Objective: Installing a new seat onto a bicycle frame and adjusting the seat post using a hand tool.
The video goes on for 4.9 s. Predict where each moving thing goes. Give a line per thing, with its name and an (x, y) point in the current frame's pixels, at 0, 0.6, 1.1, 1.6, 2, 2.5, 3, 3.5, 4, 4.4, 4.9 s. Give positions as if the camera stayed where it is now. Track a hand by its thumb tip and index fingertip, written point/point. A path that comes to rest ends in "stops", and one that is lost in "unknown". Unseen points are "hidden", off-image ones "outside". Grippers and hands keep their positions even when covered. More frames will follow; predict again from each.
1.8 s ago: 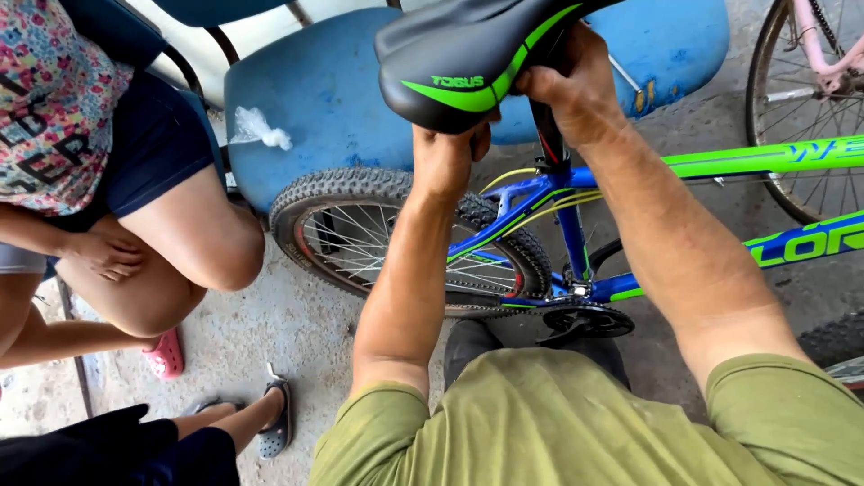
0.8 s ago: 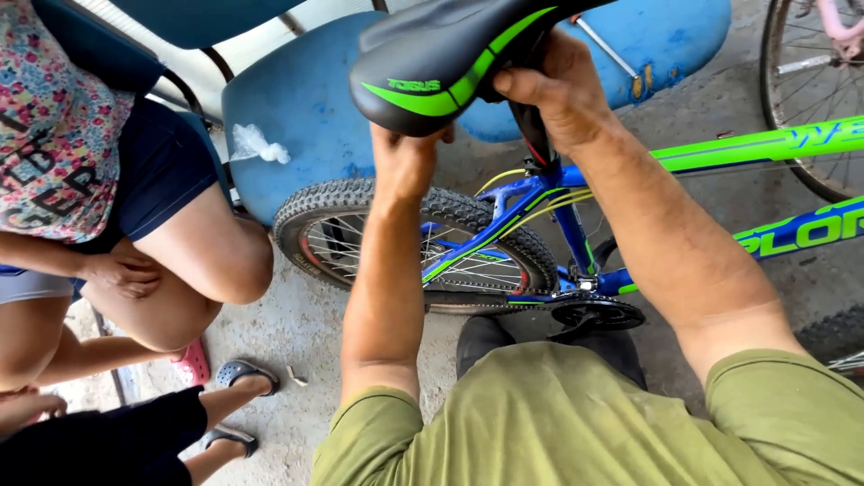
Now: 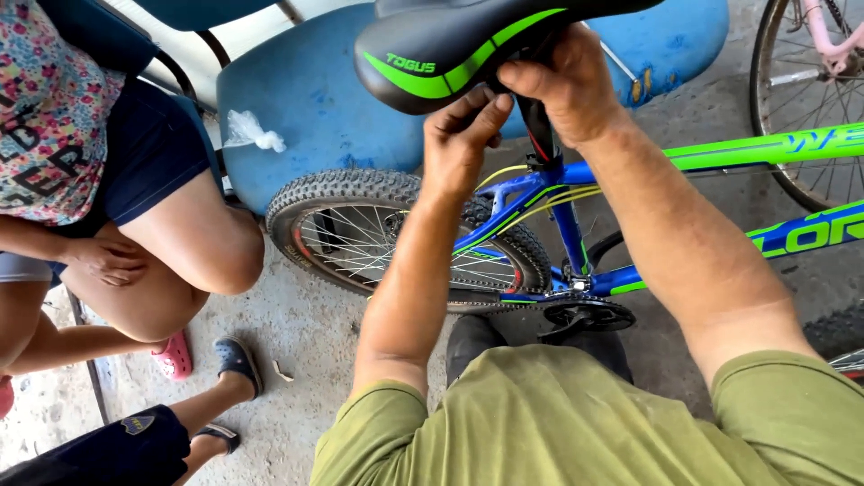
black and green bicycle saddle: (475, 35) (468, 3) (470, 8) (479, 15) (476, 20) (477, 21) (477, 21) (472, 24) (460, 25) (474, 24) (465, 27)
orange T-handle hex wrench: (620, 65) outside outside (425, 141) (470, 179) (469, 175) (484, 175) (476, 167) (476, 179) (477, 162) (461, 158)
left hand: (508, 102)/(503, 118) (582, 29)/(580, 22) (482, 55)/(478, 43) (430, 131)/(432, 132) (484, 186)/(496, 173) (484, 181)/(491, 161) (499, 180)/(502, 165) (499, 180)/(489, 166) (501, 190)/(491, 178) (498, 177)/(487, 170) (473, 172)/(461, 168)
right hand: (500, 73)/(497, 29) (474, 59)/(482, 31) (477, 57)/(500, 64) (485, 73)/(482, 21) (489, 71)/(480, 46) (489, 71)/(488, 36) (485, 69)/(481, 27) (483, 75)/(484, 29) (464, 66)/(478, 35) (482, 70)/(491, 35) (465, 74)/(477, 47)

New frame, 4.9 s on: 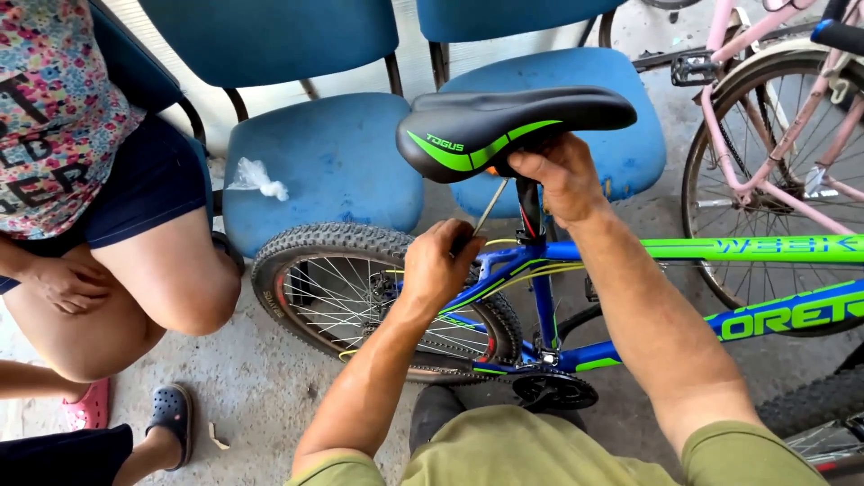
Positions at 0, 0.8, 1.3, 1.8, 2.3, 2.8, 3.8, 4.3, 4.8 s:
orange T-handle hex wrench: (479, 227) (475, 235) (446, 244) (458, 204) (468, 200) (487, 188) (464, 221) (499, 236) (467, 241)
left hand: (481, 242)/(470, 238) (481, 244)/(476, 235) (445, 225)/(441, 231) (445, 187)/(446, 196) (455, 183)/(458, 195) (474, 171)/(477, 179) (469, 222)/(460, 219) (537, 270)/(549, 258) (473, 253)/(473, 240)
right hand: (500, 161)/(510, 143) (500, 157)/(510, 137) (490, 152)/(502, 137) (501, 155)/(509, 126) (499, 154)/(511, 140) (490, 157)/(508, 144) (518, 158)/(528, 139) (495, 161)/(514, 154) (503, 160)/(508, 152)

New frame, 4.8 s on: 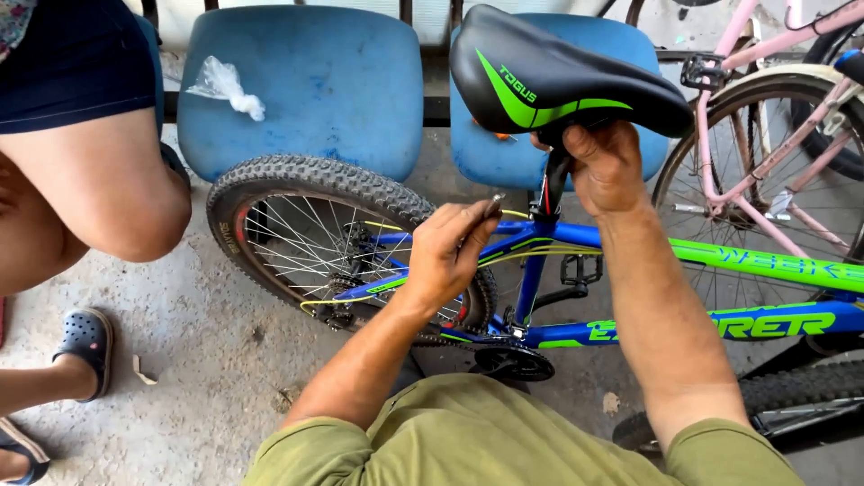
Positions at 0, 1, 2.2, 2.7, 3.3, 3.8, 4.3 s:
orange T-handle hex wrench: (491, 207) (480, 158) (582, 233) (488, 184) (486, 163) (516, 154) (477, 178)
left hand: (495, 221)/(498, 207) (450, 134)/(462, 139) (583, 233)/(602, 218) (484, 194)/(485, 162) (463, 146)/(481, 147) (500, 130)/(514, 137) (467, 179)/(471, 175)
right hand: (556, 122)/(561, 115) (574, 127)/(571, 92) (574, 125)/(576, 100) (570, 130)/(574, 83) (574, 131)/(577, 88) (574, 130)/(576, 92) (573, 132)/(571, 87)

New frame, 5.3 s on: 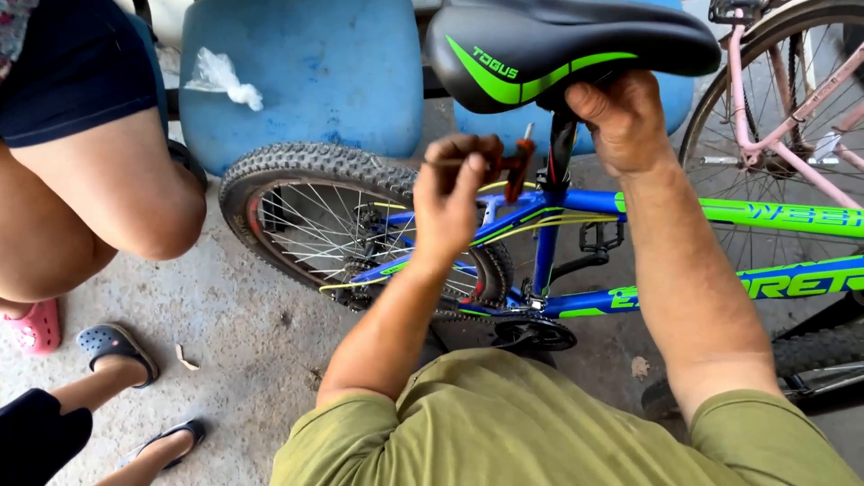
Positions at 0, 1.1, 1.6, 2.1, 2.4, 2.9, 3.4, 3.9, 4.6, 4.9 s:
orange T-handle hex wrench: (489, 163) (522, 129) (489, 140) (515, 183) (478, 130) (487, 127) (499, 118) (588, 194) (474, 134) (489, 126)
left hand: (478, 163)/(476, 145) (501, 108)/(496, 77) (478, 140)/(463, 137) (523, 181)/(535, 160) (471, 124)/(474, 109) (473, 117)/(475, 102) (479, 103)/(482, 88) (594, 188)/(616, 176) (454, 125)/(469, 109) (466, 115)/(481, 102)
right hand: (567, 89)/(566, 40) (567, 95)/(568, 55) (568, 94)/(570, 49) (569, 92)/(566, 59) (571, 91)/(571, 47) (549, 71)/(547, 77) (549, 76)/(551, 61) (566, 74)/(569, 39) (571, 93)/(569, 48) (573, 90)/(570, 53)

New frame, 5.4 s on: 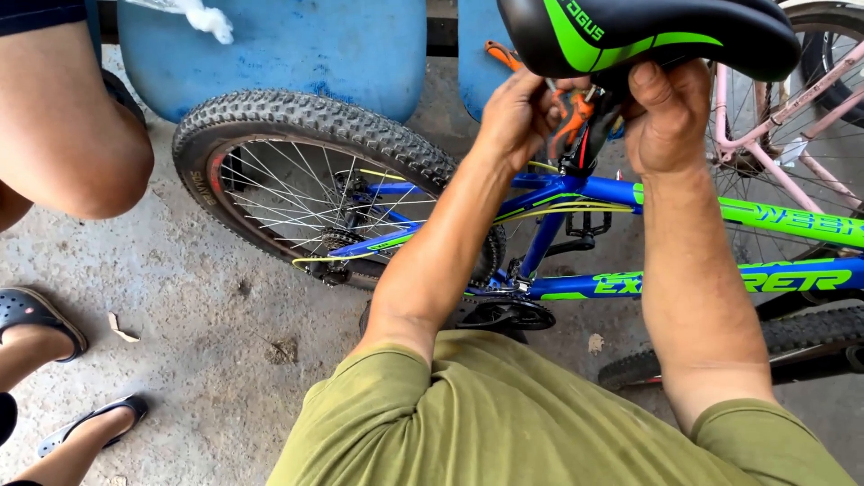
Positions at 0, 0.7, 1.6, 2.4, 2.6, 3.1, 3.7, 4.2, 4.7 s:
black and green bicycle saddle: (637, 30) (631, 26) (619, 21) (622, 18) (624, 18) (627, 26) (629, 25) (630, 32) (633, 31)
orange T-handle hex wrench: (562, 105) (512, 118) (518, 133) (519, 92) (532, 96) (613, 189) (506, 123) (513, 98) (519, 125)
left hand: (546, 65)/(550, 71) (493, 122)/(494, 112) (510, 137)/(520, 128) (490, 63)/(500, 65) (513, 56)/(516, 59) (629, 214)/(644, 190) (485, 117)/(501, 111) (477, 80)/(498, 76) (484, 121)/(502, 121)
right hand: (636, 66)/(623, 37) (628, 68)/(640, 13) (622, 73)/(640, 7) (627, 73)/(633, 20) (625, 71)/(635, 22) (626, 69)/(628, 32) (631, 73)/(630, 21) (629, 73)/(634, 15) (633, 76)/(639, 22)

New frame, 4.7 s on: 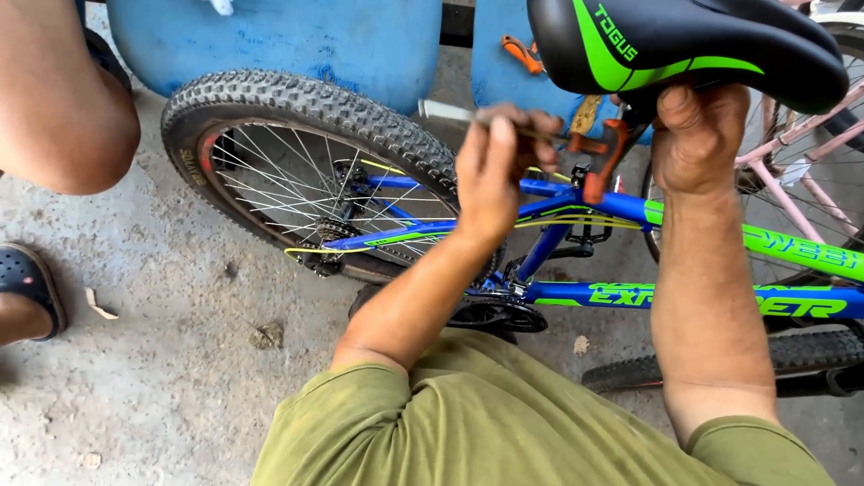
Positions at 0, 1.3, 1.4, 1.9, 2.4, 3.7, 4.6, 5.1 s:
black and green bicycle saddle: (672, 43) (665, 36) (664, 35) (662, 33) (665, 23) (674, 59) (693, 52) (670, 71)
orange T-handle hex wrench: (540, 132) (564, 160) (564, 157) (557, 153) (568, 158) (586, 110) (564, 104) (543, 107)
left hand: (504, 125)/(522, 127) (579, 159)/(565, 175) (580, 159)/(562, 179) (574, 160)/(551, 161) (584, 176)/(564, 177) (564, 76)/(574, 77) (545, 80)/(542, 79) (533, 93)/(522, 82)
right hand: (668, 92)/(678, 33) (660, 82)/(648, 45) (658, 83)/(641, 52) (656, 83)/(630, 59) (662, 82)/(639, 42) (684, 71)/(682, 42) (671, 82)/(678, 31) (668, 91)/(674, 38)

